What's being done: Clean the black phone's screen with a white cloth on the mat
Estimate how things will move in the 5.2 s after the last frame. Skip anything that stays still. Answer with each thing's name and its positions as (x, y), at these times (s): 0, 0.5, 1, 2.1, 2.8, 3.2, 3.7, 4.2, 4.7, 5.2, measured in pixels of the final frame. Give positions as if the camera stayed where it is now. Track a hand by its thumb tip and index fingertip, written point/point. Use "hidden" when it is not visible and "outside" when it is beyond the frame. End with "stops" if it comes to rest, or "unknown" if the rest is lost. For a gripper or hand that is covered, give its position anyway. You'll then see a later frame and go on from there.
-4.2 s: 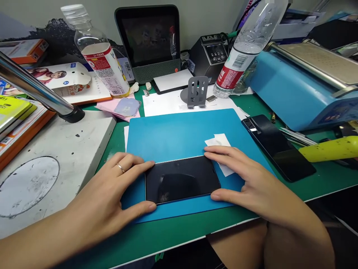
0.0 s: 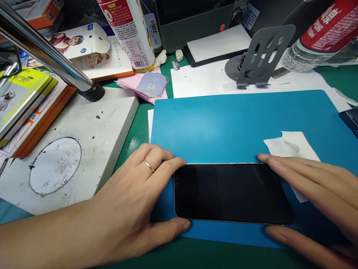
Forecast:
white cloth: (292, 151) (292, 151) (292, 151) (292, 151) (292, 163) (313, 197) (208, 188) (260, 188) (278, 210) (236, 186)
left hand: (183, 213)/(189, 167) (183, 213)/(189, 167) (178, 206)/(189, 166) (178, 206)/(187, 162) (187, 214)/(184, 167) (189, 217)/(184, 168) (188, 218)/(183, 169) stops

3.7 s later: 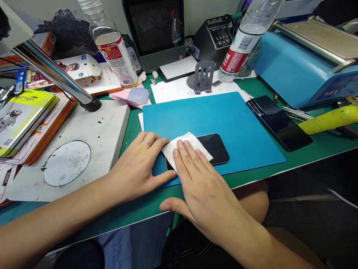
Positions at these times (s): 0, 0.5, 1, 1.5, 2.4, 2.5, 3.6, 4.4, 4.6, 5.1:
white cloth: (185, 149) (210, 142) (217, 150) (199, 144) (192, 149) (201, 159) (197, 145) (211, 150) (211, 141) (217, 148)
right hand: (157, 206)/(174, 149) (194, 184)/(205, 139) (200, 201)/(215, 152) (178, 182)/(193, 141) (171, 199)/(188, 150) (182, 208)/(196, 159) (181, 186)/(193, 143) (190, 183)/(205, 146) (188, 174)/(207, 137) (192, 184)/(210, 142)

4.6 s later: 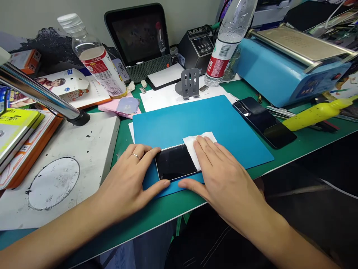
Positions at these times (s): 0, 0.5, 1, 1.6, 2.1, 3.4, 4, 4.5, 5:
white cloth: (199, 147) (205, 154) (207, 170) (200, 165) (204, 165) (205, 170) (174, 156) (203, 155) (163, 148)
left hand: (167, 178)/(162, 151) (168, 178)/(162, 151) (168, 178)/(162, 151) (167, 178)/(161, 151) (167, 178)/(160, 151) (167, 178)/(161, 150) (167, 177)/(163, 152) (168, 178)/(161, 152) (143, 163)/(154, 140)
right hand: (180, 182)/(196, 142) (184, 192)/(200, 147) (196, 204)/(198, 165) (190, 188)/(194, 161) (198, 189)/(201, 159) (191, 211)/(199, 167) (152, 234)/(162, 159) (188, 208)/(196, 152) (132, 214)/(154, 145)

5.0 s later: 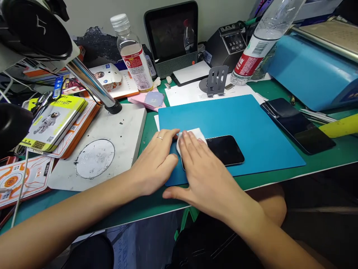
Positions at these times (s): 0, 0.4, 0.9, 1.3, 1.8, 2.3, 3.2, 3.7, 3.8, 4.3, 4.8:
white cloth: (190, 141) (215, 153) (208, 137) (199, 158) (211, 140) (220, 155) (207, 158) (234, 142) (234, 141) (239, 154) (281, 116)
left hand: (172, 152)/(181, 134) (180, 156)/(184, 141) (176, 150)/(184, 134) (178, 150)/(185, 135) (179, 150)/(184, 135) (183, 155)/(183, 131) (184, 167)/(188, 137) (193, 174)/(191, 136) (193, 172)/(190, 136) (192, 170)/(188, 142) (192, 170)/(188, 143)
right hand: (161, 195)/(180, 139) (202, 210)/(208, 152) (174, 178)/(194, 132) (180, 226)/(188, 159) (174, 181)/(198, 133) (200, 209)/(210, 155) (199, 212)/(198, 158) (218, 175)/(223, 139) (217, 174)/(223, 138) (239, 173)/(232, 153) (276, 139)/(276, 116)

